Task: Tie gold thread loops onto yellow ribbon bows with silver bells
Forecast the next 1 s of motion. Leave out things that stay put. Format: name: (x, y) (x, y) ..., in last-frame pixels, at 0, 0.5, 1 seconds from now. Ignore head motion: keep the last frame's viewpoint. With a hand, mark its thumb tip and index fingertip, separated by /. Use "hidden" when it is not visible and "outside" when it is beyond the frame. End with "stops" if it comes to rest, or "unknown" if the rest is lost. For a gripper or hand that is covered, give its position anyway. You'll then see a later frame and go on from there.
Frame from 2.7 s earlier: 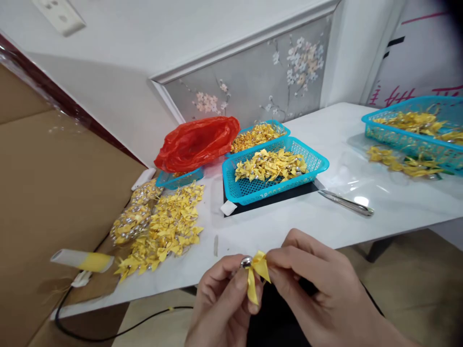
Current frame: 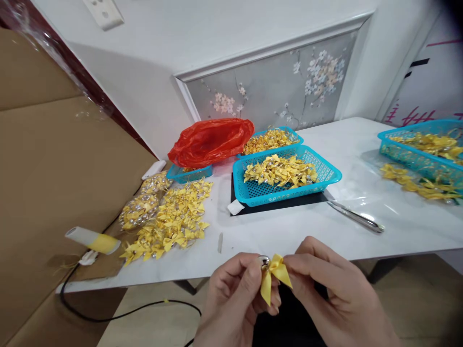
yellow ribbon bow with silver bells: (273, 272) (277, 271) (278, 280)
left hand: (269, 265)/(271, 274) (273, 273)/(272, 269) (284, 295)/(273, 275)

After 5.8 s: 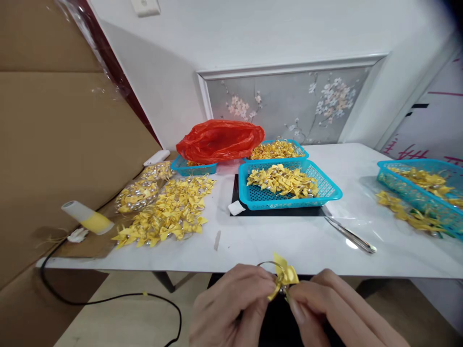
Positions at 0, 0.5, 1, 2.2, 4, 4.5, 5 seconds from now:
yellow ribbon bow with silver bells: (284, 278) (285, 279) (291, 289) (291, 305) hidden (285, 301) (280, 301)
thin gold thread: (266, 263) (264, 264) (297, 320) (288, 286) (292, 280) hidden hidden
left hand: (262, 285)/(278, 289) (283, 319)/(286, 307) (272, 300)/(289, 310) (285, 296)/(288, 307) unknown

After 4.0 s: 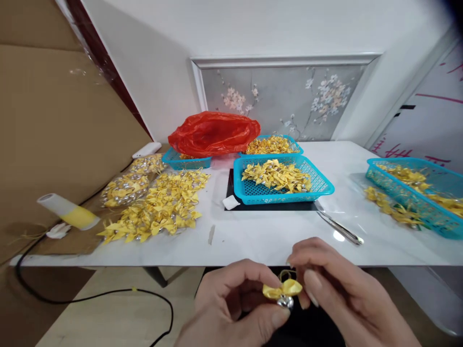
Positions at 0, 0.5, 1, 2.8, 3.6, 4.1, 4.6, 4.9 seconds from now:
yellow ribbon bow with silver bells: hidden (279, 293) (275, 294) (269, 292) (277, 295) (271, 269) (261, 267) (265, 277)
thin gold thread: (286, 273) hidden hidden (296, 277) (288, 274) (281, 281) (274, 288) (271, 292)
right hand: (303, 273)/(292, 275) (287, 273)/(293, 309) unknown

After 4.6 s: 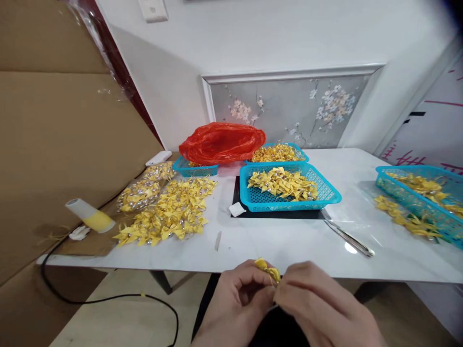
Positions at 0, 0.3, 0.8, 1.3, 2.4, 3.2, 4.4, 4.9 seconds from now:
yellow ribbon bow with silver bells: (268, 272) (272, 282) (272, 284) (278, 288) (271, 278) (269, 276) (271, 280) (274, 281)
thin gold thread: (282, 294) (278, 298) (281, 300) (283, 302) (284, 267) (276, 298) stops
left hand: (286, 287)/(285, 296) (277, 293)/(272, 304) (272, 290)/(264, 300) (281, 284)/(286, 301) (267, 282)/(271, 294) (267, 277)/(268, 291) (273, 269)/(262, 279) (277, 278)/(271, 277)
right hand: (287, 297)/(275, 308) (291, 274)/(278, 283) (288, 279)/(286, 296) (292, 279)/(269, 282) (291, 236)/(291, 254) (284, 275)/(277, 291) (291, 272)/(287, 291) (290, 273)/(287, 292)

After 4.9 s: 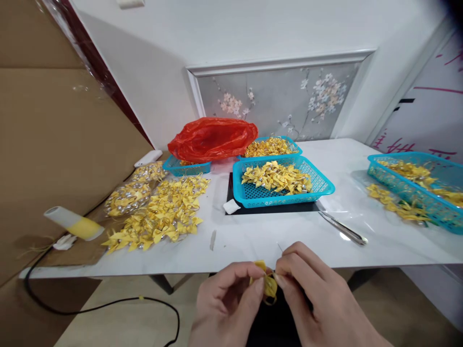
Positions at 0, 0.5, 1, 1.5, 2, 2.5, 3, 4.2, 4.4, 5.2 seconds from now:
yellow ribbon bow with silver bells: (267, 281) (268, 284) (267, 285) (269, 291) (271, 293) (273, 285) (276, 274) (291, 265) (293, 259) (277, 210)
thin gold thread: (271, 299) (273, 280) (273, 285) (279, 279) (289, 273) (286, 264) hidden (293, 260) (293, 254) (292, 213)
metal thread snips: (344, 227) (344, 227) (344, 227) (344, 227) (344, 227) (344, 227) hidden (302, 262) (301, 257) (305, 207)
left hand: (270, 279)/(265, 277) (271, 279)/(267, 282) (273, 280)/(273, 283) (280, 295)/(273, 279) (279, 296)/(276, 285) (273, 294)/(279, 308) (281, 271)/(279, 274) (305, 265)/(296, 253) (307, 259)/(300, 249) (285, 207)/(275, 199)
right hand: (284, 271)/(281, 291) (286, 269)/(287, 293) (285, 263)/(288, 287) (291, 259)/(291, 283) (311, 238)/(305, 217) (312, 233)/(313, 235) (316, 217)/(313, 211) (311, 261)/(296, 266) (310, 257)/(296, 268) (309, 211)/(298, 214)

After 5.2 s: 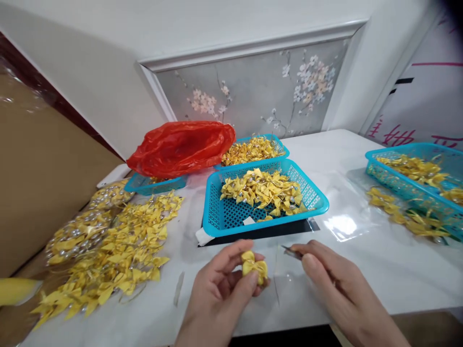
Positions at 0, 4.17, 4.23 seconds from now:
thin gold thread: (276, 275) outside outside
metal thread snips: (294, 254) outside outside
left hand: (264, 266)/(253, 245) outside outside/(218, 340)
right hand: (301, 259)/(287, 258) (263, 346)/(254, 308) outside

